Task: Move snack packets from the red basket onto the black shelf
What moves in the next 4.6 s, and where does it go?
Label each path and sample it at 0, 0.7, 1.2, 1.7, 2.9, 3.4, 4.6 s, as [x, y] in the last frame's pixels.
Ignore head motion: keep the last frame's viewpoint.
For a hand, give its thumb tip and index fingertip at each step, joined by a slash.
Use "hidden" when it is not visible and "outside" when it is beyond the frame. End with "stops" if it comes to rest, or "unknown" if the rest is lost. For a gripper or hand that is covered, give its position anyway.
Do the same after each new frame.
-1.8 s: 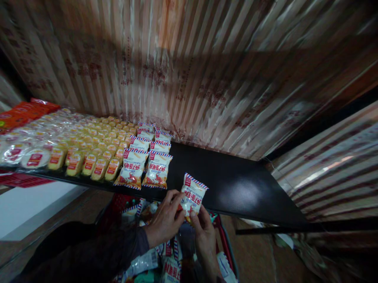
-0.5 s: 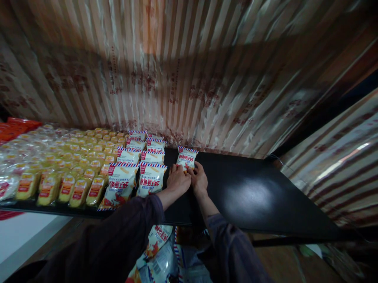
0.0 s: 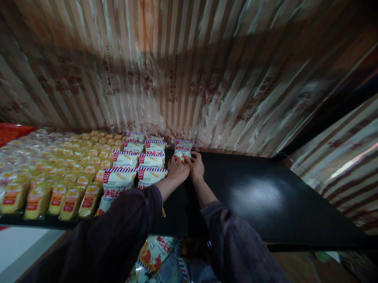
white and orange snack packet with striped edges: [182, 151] [172, 145] [172, 146] [172, 150] stops
right hand: [187, 158]/[190, 153] [178, 154]/[178, 148] [179, 155]/[180, 149] [190, 183]/[184, 178] outside/[195, 268] outside/[197, 269] outside

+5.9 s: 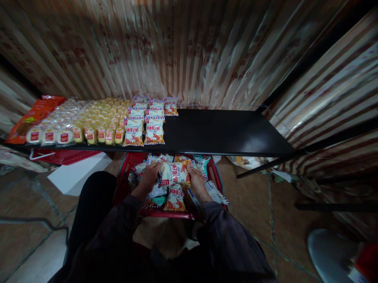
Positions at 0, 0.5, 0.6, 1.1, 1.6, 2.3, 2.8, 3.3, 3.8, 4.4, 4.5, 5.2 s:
white and orange snack packet with striped edges: [175, 173] [177, 168] [177, 168] [173, 174] [176, 179] [178, 175] [177, 174] [176, 173] [175, 171] [169, 172] [169, 173] [164, 173]
right hand: [186, 163]/[184, 170] [190, 162]/[187, 167] [188, 163]/[186, 167] [184, 165]/[180, 164] [179, 170]/[176, 176] [184, 165]/[179, 170] [185, 164]/[179, 170] [184, 164]/[179, 167] [181, 168]/[178, 165] [175, 173]/[173, 164] stops

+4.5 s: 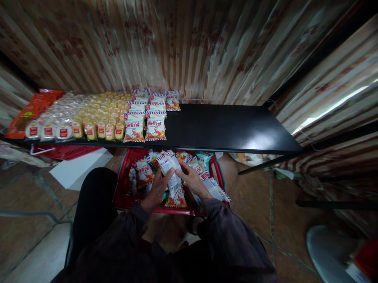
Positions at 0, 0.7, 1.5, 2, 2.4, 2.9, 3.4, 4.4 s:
white and orange snack packet with striped edges: [171, 170] [165, 170] [169, 168] [175, 162] [181, 161] [184, 163] [184, 162] [188, 158]
left hand: [174, 169]/[172, 164] [163, 166]/[165, 162] [173, 167]/[168, 160] [177, 163]/[171, 155] [187, 165]/[176, 153] [184, 162]/[179, 156] [183, 157]/[180, 156] [182, 156]/[181, 153]
right hand: [176, 171]/[174, 162] [177, 173]/[174, 161] [177, 172]/[175, 162] [175, 176]/[177, 158] [177, 174]/[179, 158] [187, 165]/[185, 154] [189, 161]/[185, 156] [195, 158]/[192, 156]

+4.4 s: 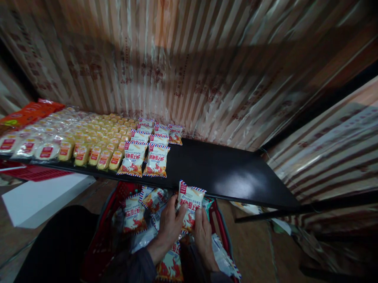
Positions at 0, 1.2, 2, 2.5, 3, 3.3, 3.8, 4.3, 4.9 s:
white and orange snack packet with striped edges: [190, 206] [187, 165] [185, 148] [182, 142] [179, 140] [178, 140] [178, 140] [178, 140] [178, 143]
left hand: [184, 203]/[181, 197] [181, 185]/[181, 171] [183, 169]/[182, 157] [183, 163]/[180, 151] [181, 162]/[179, 151] [181, 163]/[178, 151] [181, 162]/[178, 151] [180, 162]/[178, 151] [185, 172]/[185, 166]
right hand: [198, 208]/[192, 202] [189, 173]/[191, 167] [187, 154]/[193, 152] [186, 147]/[190, 145] [184, 145]/[186, 142] [183, 145]/[185, 141] [182, 146]/[183, 141] [182, 147]/[186, 142] [187, 164]/[188, 156]

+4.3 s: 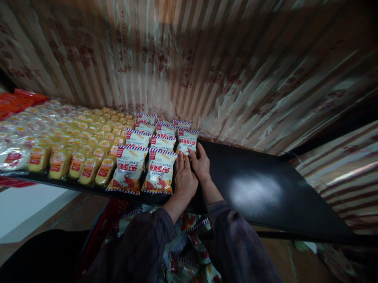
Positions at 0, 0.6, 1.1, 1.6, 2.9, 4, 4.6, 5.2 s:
white and orange snack packet with striped edges: hidden hidden hidden hidden [182, 265] [189, 276] [190, 282] [188, 267]
left hand: [189, 171]/[186, 156] [197, 187]/[195, 177] [198, 232]/[200, 208] outside/[212, 280] outside/[172, 270] [174, 280]/[176, 277] [171, 271]/[164, 282] [168, 277]/[163, 263]
right hand: [191, 151]/[196, 144] [198, 173]/[198, 162] [213, 236]/[207, 217] [232, 274]/[231, 270] [197, 271]/[189, 245] [204, 249]/[200, 253] [204, 257]/[197, 258] [210, 264]/[204, 257]

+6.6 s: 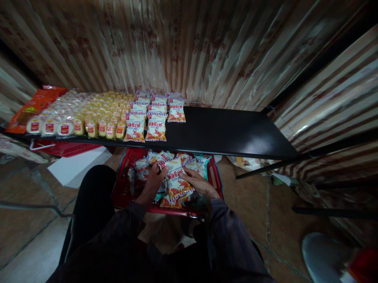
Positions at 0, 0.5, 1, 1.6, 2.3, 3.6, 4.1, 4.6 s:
white and orange snack packet with striped edges: [177, 179] [175, 176] [175, 175] [177, 173] [175, 170] [172, 172] stops
left hand: [169, 168]/[166, 164] [174, 172]/[171, 170] [169, 172]/[168, 168] [168, 177]/[168, 169] [172, 173]/[169, 168] [167, 169]/[169, 168] [169, 169]/[171, 171] [167, 169]/[169, 172]

